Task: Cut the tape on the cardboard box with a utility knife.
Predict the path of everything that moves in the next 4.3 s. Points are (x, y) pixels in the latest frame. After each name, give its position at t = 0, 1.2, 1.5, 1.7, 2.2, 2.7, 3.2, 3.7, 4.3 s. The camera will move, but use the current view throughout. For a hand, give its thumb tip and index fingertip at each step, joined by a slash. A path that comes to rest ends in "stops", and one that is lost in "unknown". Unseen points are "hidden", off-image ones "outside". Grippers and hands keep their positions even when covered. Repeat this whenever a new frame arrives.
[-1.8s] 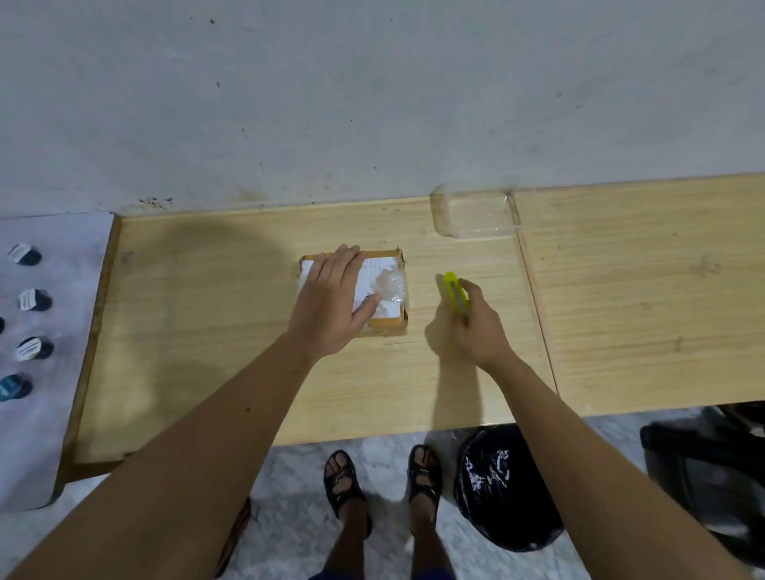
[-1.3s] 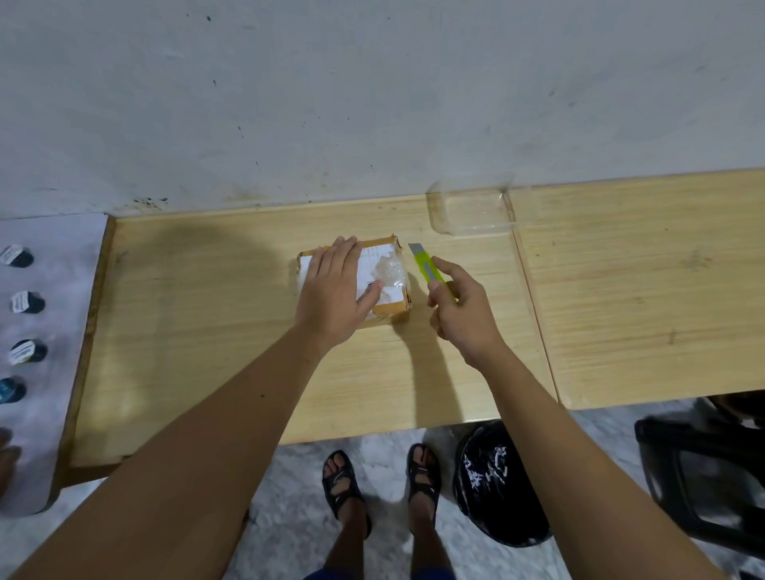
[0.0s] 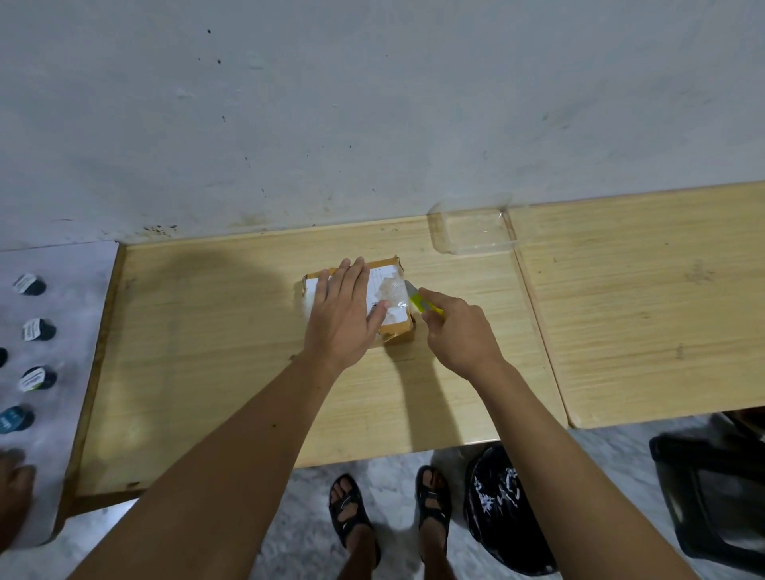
cardboard box with white label: (361, 301) (361, 307) (366, 299) (379, 297) (375, 300) (386, 293) (387, 288) (406, 290) (404, 283)
yellow-green utility knife: (424, 304) (438, 348) (439, 342) (442, 330) (428, 319) (423, 348) (435, 355) (464, 371) (458, 337)
left hand: (379, 299)/(360, 267) (367, 304)/(358, 263) (372, 299)/(340, 268) (388, 294)/(344, 274) (366, 338)/(345, 277) (383, 347)/(350, 277) (399, 340)/(358, 276) (387, 352)/(388, 274) (396, 335)/(398, 283)
right hand: (428, 311)/(417, 288) (442, 355)/(436, 327) (442, 345)/(436, 324) (448, 336)/(443, 311) (432, 324)/(430, 300) (426, 348)/(421, 319) (438, 360)/(436, 331) (464, 376)/(464, 347) (458, 344)/(464, 318)

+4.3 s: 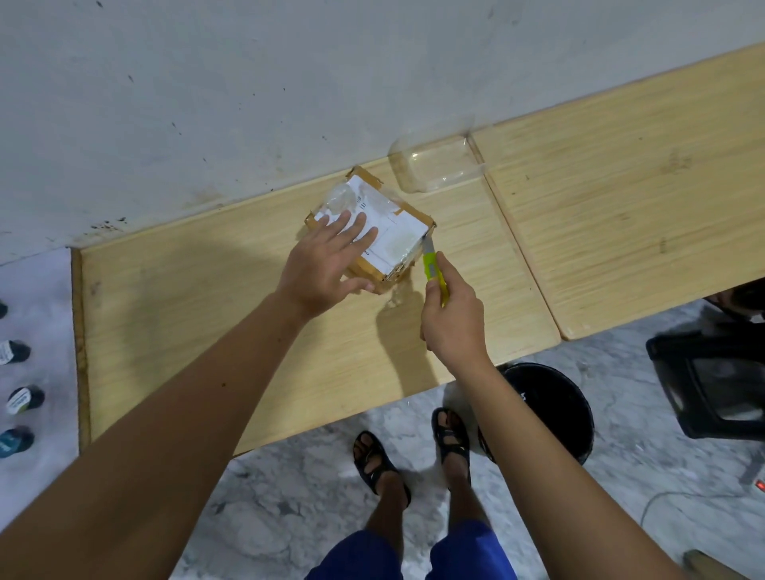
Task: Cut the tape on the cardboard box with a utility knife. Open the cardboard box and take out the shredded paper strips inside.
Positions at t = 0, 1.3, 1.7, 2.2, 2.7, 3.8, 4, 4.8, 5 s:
cardboard box with white label: (372, 228) (370, 228) (370, 227) (371, 226) (374, 223) (350, 226) (331, 225) (298, 240) (298, 240)
yellow-green utility knife: (434, 270) (429, 275) (450, 275) (486, 229) (525, 206) stops
left hand: (375, 284)/(367, 230) (379, 279)/(372, 226) (386, 282)/(372, 227) (408, 270)/(367, 221) (405, 263)/(367, 217) (358, 273)/(314, 236) (309, 270)/(280, 244) (302, 290)/(247, 237) (303, 290)/(254, 240)
right hand: (437, 280)/(440, 252) (436, 281)/(429, 297) (445, 290)/(434, 261) (478, 237)/(492, 232) (529, 214)/(535, 211) (396, 194)/(378, 172) (374, 205)/(355, 166) (337, 239)/(332, 208) (330, 190)/(324, 178)

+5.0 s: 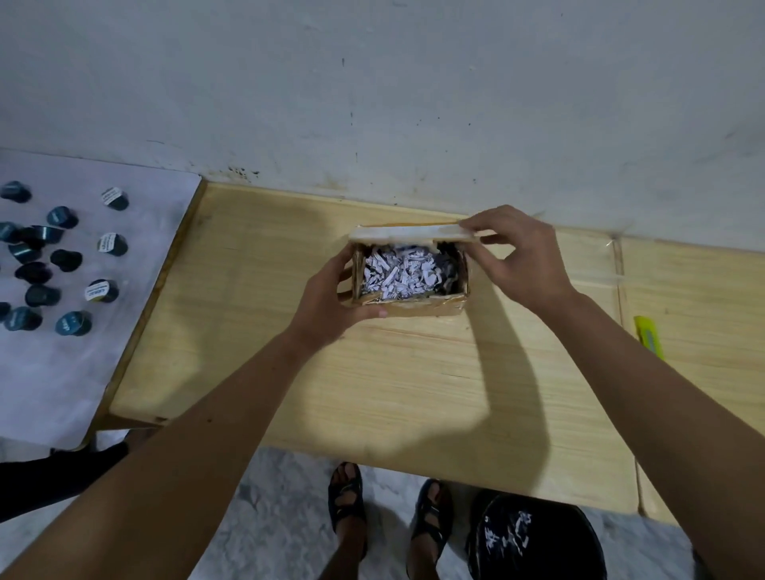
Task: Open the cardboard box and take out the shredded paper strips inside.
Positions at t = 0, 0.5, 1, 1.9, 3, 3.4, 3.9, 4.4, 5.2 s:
cardboard box with white label: (410, 269) (410, 248) (416, 253) (416, 249) (398, 241) (389, 242) (390, 244) (393, 243) (400, 242)
bunch of white shredded paper strips: (406, 271) (406, 271) (406, 271) (386, 275) (436, 265) (469, 317) (462, 324) (462, 332) (462, 332)
left hand: (390, 319)/(366, 248) (374, 318)/(356, 245) (372, 318)/(357, 247) (374, 317)/(357, 244) (364, 315)/(353, 239) (359, 309)/(343, 238) stops
right hand: (468, 238)/(467, 224) (457, 185)/(467, 161) (412, 236)/(419, 196) (399, 302)/(393, 262) (464, 299)/(452, 253) (504, 354)/(488, 305) (488, 364)/(477, 296) (492, 312)/(483, 290) (396, 293)/(382, 286)

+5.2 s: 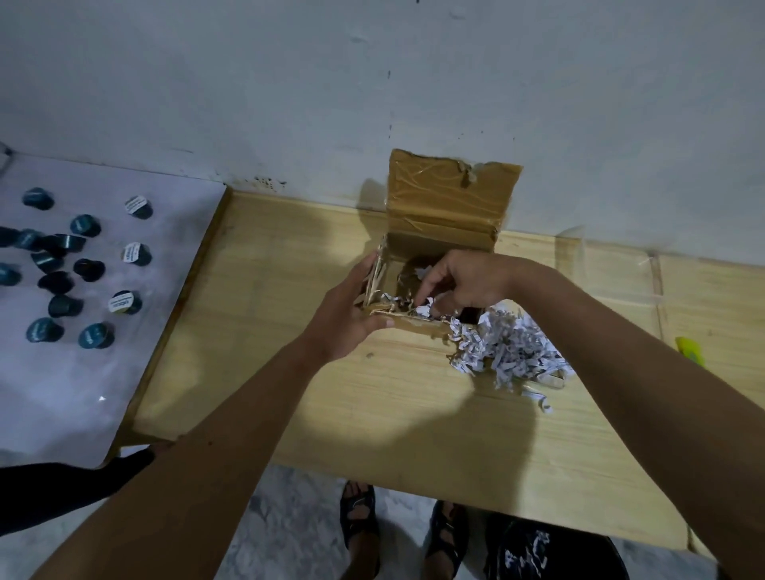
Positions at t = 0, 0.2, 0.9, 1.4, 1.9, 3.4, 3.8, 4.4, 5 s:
right hand: (431, 310)/(416, 303) (434, 301)/(420, 295) (512, 348)/(514, 327) (423, 288)/(425, 247) (402, 294)/(418, 261) (400, 301)/(385, 288) (398, 310)/(383, 305) (402, 310)/(395, 308) (530, 332)/(523, 327)

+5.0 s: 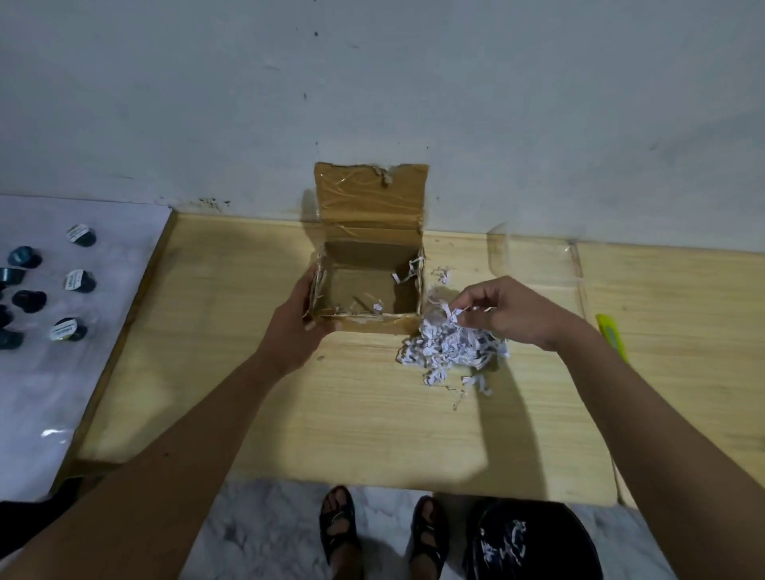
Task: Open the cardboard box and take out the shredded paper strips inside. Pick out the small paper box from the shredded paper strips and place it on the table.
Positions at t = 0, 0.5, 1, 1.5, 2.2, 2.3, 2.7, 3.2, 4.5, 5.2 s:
bunch of white shredded paper strips: (451, 344) (451, 344) (451, 344) (451, 344) (451, 344) (451, 344) (451, 344) (451, 361) (458, 317) (461, 312)
left hand: (337, 328)/(317, 266) (334, 328)/(312, 268) (335, 327)/(313, 267) (331, 316)/(311, 262) (342, 315)/(289, 266) (337, 314)/(290, 267) (343, 304)/(304, 257) (462, 422)/(449, 319) (458, 320)/(452, 301) (454, 322)/(453, 303)
right hand: (458, 319)/(452, 315) (462, 297)/(453, 292) (409, 250)/(412, 243) (431, 250)/(427, 252) (483, 336)/(479, 333) (481, 337)/(479, 331) (479, 330)/(477, 327) (461, 423)/(468, 325) (480, 313)/(482, 300) (477, 367)/(480, 345)

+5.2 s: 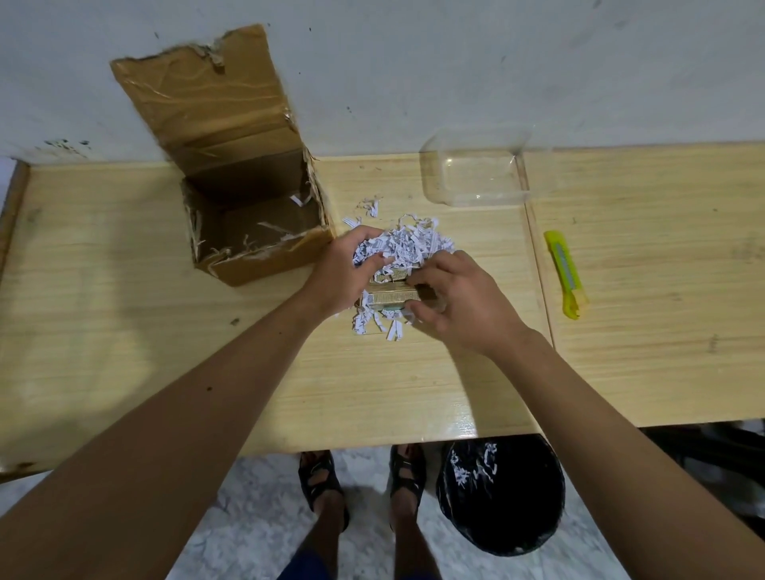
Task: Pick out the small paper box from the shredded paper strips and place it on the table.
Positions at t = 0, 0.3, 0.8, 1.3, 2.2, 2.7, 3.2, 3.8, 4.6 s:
small gold paper box: (394, 299) (397, 300) (412, 303) (501, 234) stops
small gold paper box: (394, 280) (394, 280) (394, 280) (394, 280) (394, 280) (409, 278) (416, 281) (508, 260) (519, 254)
right hand: (413, 307)/(415, 282) (408, 318)/(415, 290) (424, 319)/(426, 289) (516, 250)/(516, 225) (437, 275)/(433, 258) (413, 296)/(424, 275) (423, 292)/(428, 263) (520, 275)/(525, 243) (529, 264)/(536, 227)

